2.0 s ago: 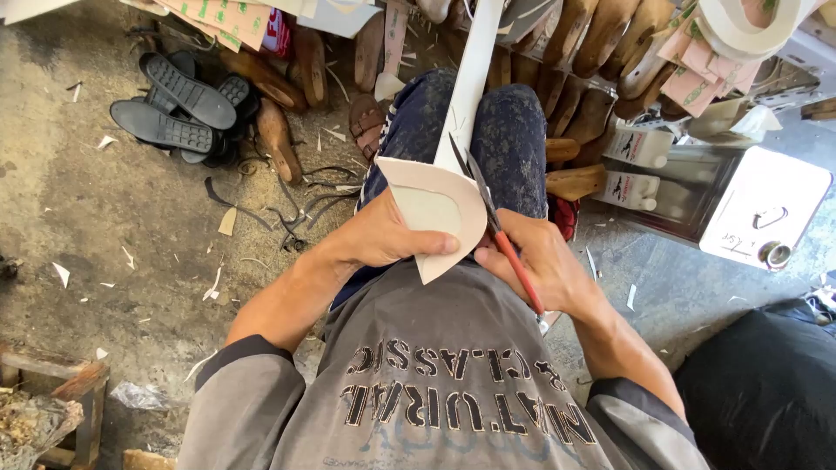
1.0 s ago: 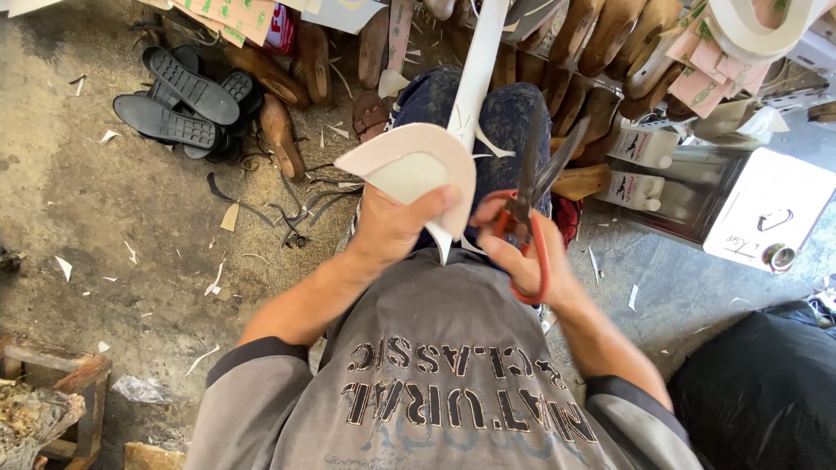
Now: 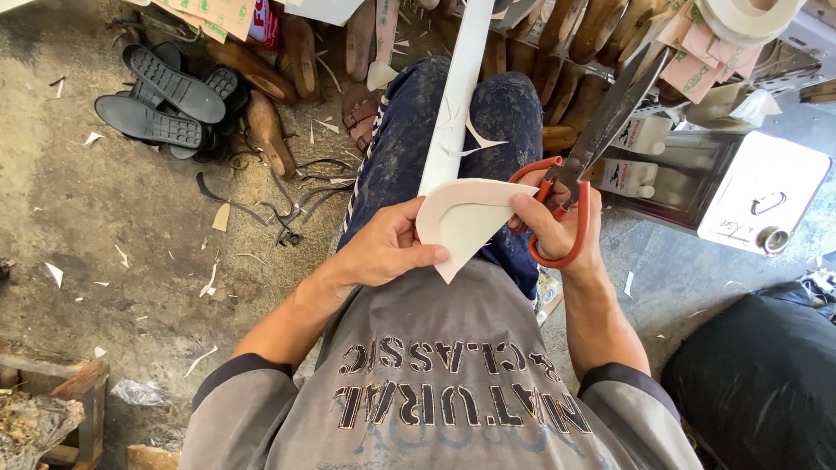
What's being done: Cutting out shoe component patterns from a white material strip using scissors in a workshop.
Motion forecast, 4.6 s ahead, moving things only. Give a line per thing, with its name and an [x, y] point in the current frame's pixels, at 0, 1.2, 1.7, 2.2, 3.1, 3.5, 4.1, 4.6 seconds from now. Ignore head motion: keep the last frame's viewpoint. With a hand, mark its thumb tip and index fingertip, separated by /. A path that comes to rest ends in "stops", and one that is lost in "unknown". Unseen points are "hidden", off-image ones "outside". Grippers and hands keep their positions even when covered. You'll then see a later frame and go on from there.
red-handled scissors: [570, 176] [477, 228] [476, 232] [480, 231] [481, 234] [479, 235] [478, 239] [476, 245]
pink U-shaped template: [447, 196] [393, 113] [405, 125] [424, 134] [427, 141] [430, 155] [436, 164] [435, 165]
white U-shaped cutout piece: [468, 228] [439, 125] [450, 129] [472, 148] [471, 155] [476, 167] [479, 177] [476, 178]
left hand: [452, 251]/[455, 224] [430, 164]/[422, 138] [437, 178]/[429, 126] [446, 190]/[439, 126] [429, 183]/[425, 130] [433, 196]/[423, 140] [439, 204]/[432, 152] [439, 205]/[432, 153]
right hand: [511, 196]/[515, 193] [450, 256]/[452, 257] [454, 259]/[459, 266] [464, 262]/[483, 269] [471, 259]/[494, 267] [461, 264]/[478, 266] [462, 262]/[481, 265] [460, 263]/[480, 272]

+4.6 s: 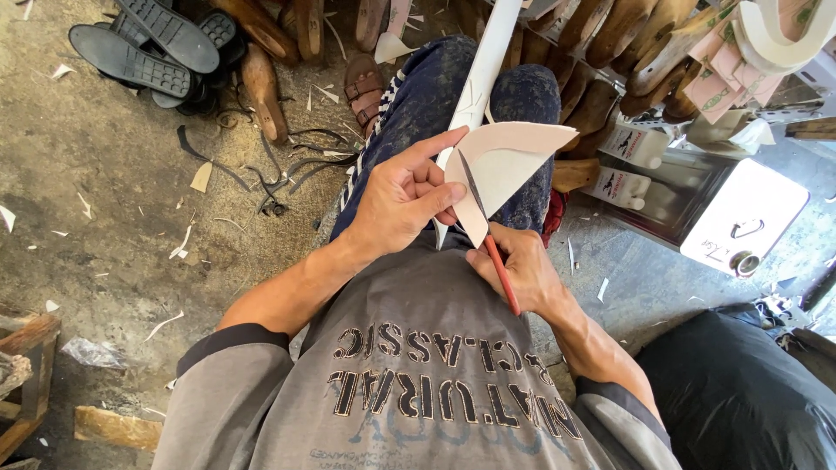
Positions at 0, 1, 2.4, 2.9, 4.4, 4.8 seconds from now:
red-handled scissors: [487, 238] [503, 230] [498, 237] [492, 240] [567, 165] [520, 220]
pink U-shaped template: [460, 150] [457, 159] [456, 174] [459, 183] [451, 166] [424, 143]
white U-shaped cutout piece: [502, 170] [503, 165] [500, 179] [503, 179] [483, 139] [458, 106]
left hand: [459, 192]/[458, 137] [458, 184]/[451, 175] [460, 203]/[448, 200] [464, 202]/[455, 200] [449, 162]/[447, 144] [412, 129]/[410, 108]
right hand: [469, 254]/[488, 266] [475, 257]/[502, 265] [468, 253]/[491, 264] [465, 256]/[478, 267] [503, 184]/[516, 170] [497, 246]/[485, 232]

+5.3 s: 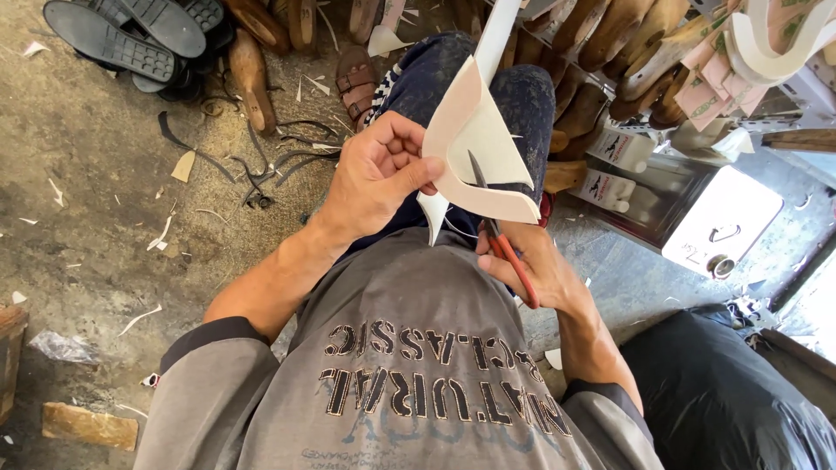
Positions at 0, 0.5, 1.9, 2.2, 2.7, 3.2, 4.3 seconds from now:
red-handled scissors: [495, 232] [486, 245] [486, 245] [486, 244] [489, 240] [490, 236] [577, 185]
pink U-shaped template: [447, 180] [452, 202] [465, 218] [471, 218] [479, 217] [484, 213] [480, 185]
white U-shaped cutout piece: [486, 148] [490, 175] [493, 177] [503, 181] [513, 182] [515, 174] [498, 147]
left hand: [441, 164]/[432, 144] [450, 192]/[443, 176] [459, 199]/[450, 192] [459, 199]/[453, 195] [466, 202]/[455, 202] [469, 197]/[460, 200] [454, 155]/[460, 146]
right hand: [467, 259]/[477, 255] [462, 274]/[462, 241] [461, 256]/[472, 259] [457, 256]/[465, 257] [460, 255]/[468, 259] [462, 248]/[479, 266] [504, 188]/[512, 188]

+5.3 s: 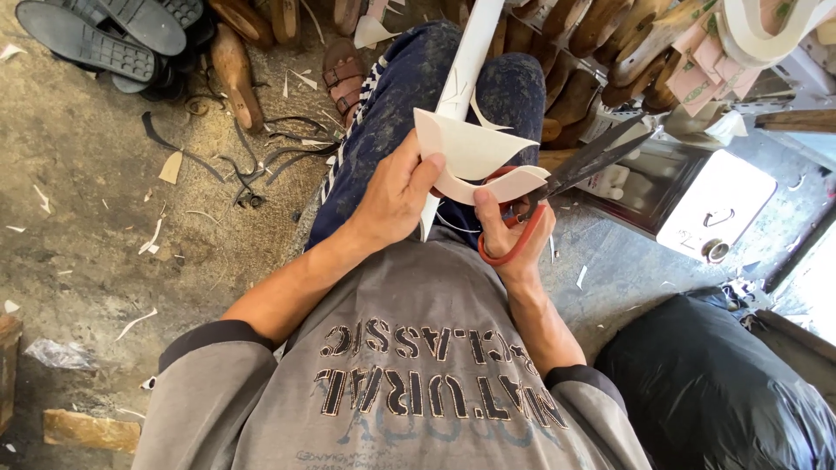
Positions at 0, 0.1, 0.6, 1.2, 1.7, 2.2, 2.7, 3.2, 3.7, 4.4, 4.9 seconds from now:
red-handled scissors: [546, 192] [546, 191] [549, 190] [481, 225] [477, 232] [482, 248] [492, 208] [486, 208] [487, 209] [591, 178] [601, 165]
pink U-shaped template: [457, 189] [460, 189] [460, 173] [486, 206] [487, 216] [493, 233] [500, 247] [489, 260] [478, 276] [453, 201] [478, 196]
white U-shaped cutout piece: [470, 151] [470, 150] [463, 128] [502, 157] [507, 170] [517, 191] [501, 244] [486, 257] [472, 274] [442, 200] [452, 201]
white rounded triangular offcut: hidden hidden hidden hidden hidden hidden [529, 188] [518, 189] [515, 200] [463, 144] [463, 144]
left hand: [436, 147]/[444, 148] [437, 154]/[443, 150] [422, 143]/[421, 120] [455, 167]/[445, 155] [459, 178]/[451, 170] [472, 199]/[465, 184] [473, 207]/[471, 192] [469, 218]/[466, 201] [463, 230]/[462, 211] [424, 167]/[420, 149] [443, 181]/[452, 164]
right hand: [481, 189]/[496, 179] [480, 190]/[492, 179] [513, 206]/[496, 194] [449, 242]/[451, 226] [446, 240]/[448, 232] [441, 231]/[447, 231] [457, 224]/[452, 220] [464, 234]/[472, 244] [465, 246]/[482, 251] [552, 213]/[537, 172] [542, 174]/[541, 167]

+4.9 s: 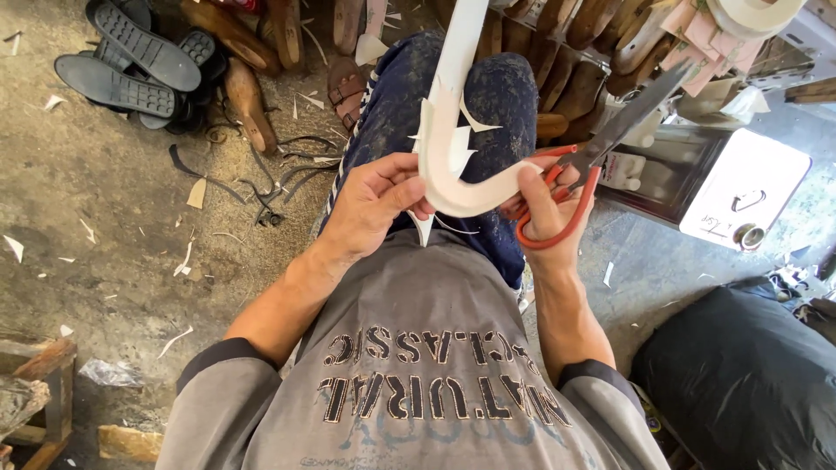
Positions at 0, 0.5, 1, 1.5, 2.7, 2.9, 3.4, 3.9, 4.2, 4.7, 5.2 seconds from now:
red-handled scissors: [585, 157] [646, 155] [600, 173] [707, 188] outside [793, 103] [529, 197] [497, 220] [465, 236] [472, 200] [512, 169]
pink U-shaped template: [457, 197] [534, 133] [522, 229] stops
white U-shaped cutout piece: [455, 205] [430, 176] [412, 137] [475, 214] [763, 14] stops
long white material strip: [453, 72] [453, 72] [453, 72] [453, 72] [453, 72] [453, 72] [449, 70] [402, 74] [380, 85] [376, 85] [356, 60]
white rounded triangular offcut: [455, 146] [455, 146] [455, 146] [455, 146] [455, 146] [455, 146] [444, 153] [421, 156] [407, 190] [451, 148] hidden
left hand: [424, 185]/[434, 169] [423, 165]/[430, 134] [432, 130]/[437, 103] [521, 216]/[538, 226] [363, 166]/[367, 142] [371, 165]/[388, 152] [448, 150]/[450, 151] [418, 152]/[411, 137] [380, 148]/[411, 157] [416, 160]/[401, 131] [420, 115]/[429, 82]
right hand: [525, 171]/[526, 164] [586, 142]/[587, 144] [562, 180]/[571, 169] [642, 187]/[594, 208] [831, 18]/[818, 32] [738, 91]/[725, 107] [505, 185]/[517, 181] [479, 222]/[498, 216] [439, 257]/[462, 237] [435, 225]/[448, 209] [464, 189]/[466, 192]

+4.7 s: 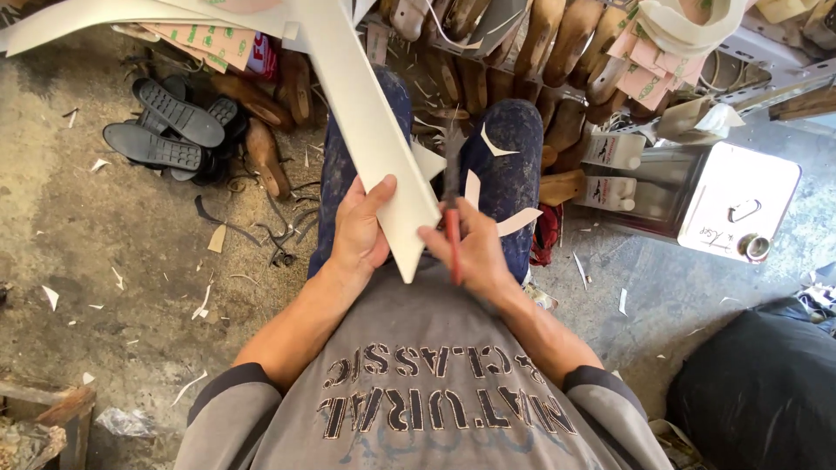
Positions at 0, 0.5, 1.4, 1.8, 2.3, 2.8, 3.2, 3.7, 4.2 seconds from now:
red-handled scissors: [452, 209] [489, 182] [453, 174] [496, 227] [533, 214] [561, 210] [566, 218] [559, 186] [470, 179]
pink U-shaped template: [503, 225] [503, 225] [503, 225] [483, 190] [517, 185] [547, 198] [586, 224] [523, 174] [439, 178]
long white material strip: [363, 117] [344, 88] [389, 112] [374, 105] [377, 106] [388, 83] [415, 105] [398, 128] [377, 128]
left hand: [399, 175]/[387, 155] [399, 137]/[408, 112] [429, 230]/[434, 213] [419, 234]/[421, 217] [423, 226]/[418, 213] [432, 224]/[430, 208] [448, 222]/[444, 201] [441, 223]/[439, 207] [437, 209]/[437, 197]
right hand: [419, 233]/[431, 219] [447, 203]/[450, 207] [439, 189]/[445, 177] [495, 236]/[503, 221] [542, 223]/[545, 225] [524, 221]/[531, 208] [530, 231]/[537, 216] [513, 201]/[522, 188] [460, 201]/[473, 190]

